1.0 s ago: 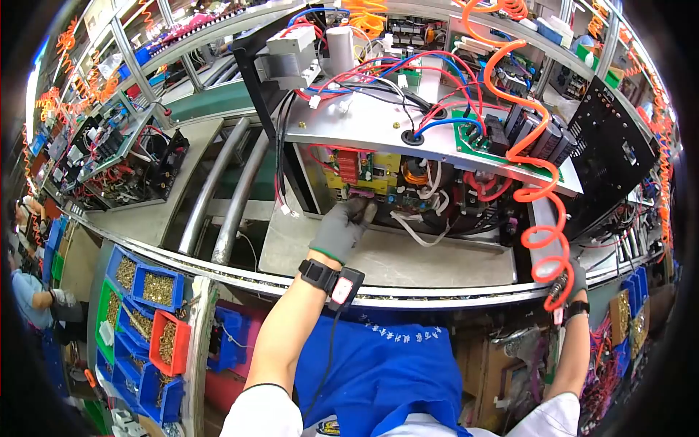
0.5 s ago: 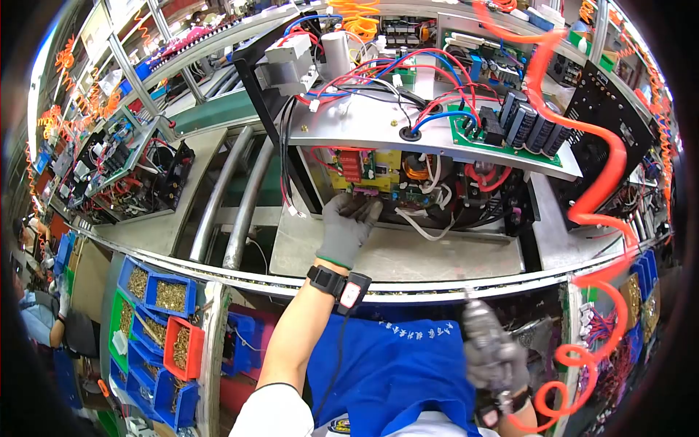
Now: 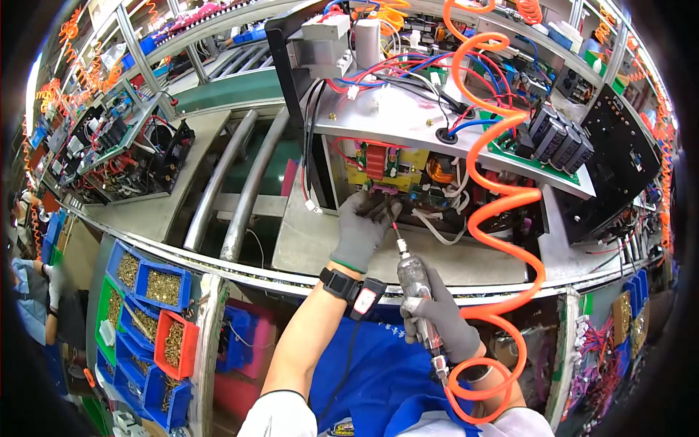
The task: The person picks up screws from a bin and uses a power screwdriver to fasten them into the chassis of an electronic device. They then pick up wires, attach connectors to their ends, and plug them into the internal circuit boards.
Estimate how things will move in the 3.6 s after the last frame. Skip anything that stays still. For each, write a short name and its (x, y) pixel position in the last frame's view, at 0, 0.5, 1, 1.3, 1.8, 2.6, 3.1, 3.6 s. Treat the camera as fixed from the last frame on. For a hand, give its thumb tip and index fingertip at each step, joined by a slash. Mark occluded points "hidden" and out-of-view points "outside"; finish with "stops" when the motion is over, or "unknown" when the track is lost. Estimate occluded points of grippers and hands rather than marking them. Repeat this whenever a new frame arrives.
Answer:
pneumatic screwdriver with orange coiled hose: (418, 297) (407, 297) (412, 299) (409, 297) (389, 296) (371, 292) (368, 295) (477, 341)
left hand: (360, 194)/(377, 192) (378, 209)/(385, 204) (402, 214)/(403, 207) (395, 209)/(401, 208) (377, 196)/(393, 190) (376, 191)/(390, 188) (379, 197)/(390, 192) (361, 240)/(360, 220)
right hand: (410, 308)/(415, 262) (394, 300)/(410, 256) (409, 297)/(406, 261) (408, 291)/(402, 258) (384, 293)/(395, 257) (365, 288)/(380, 258) (360, 294)/(372, 268) (489, 340)/(470, 308)

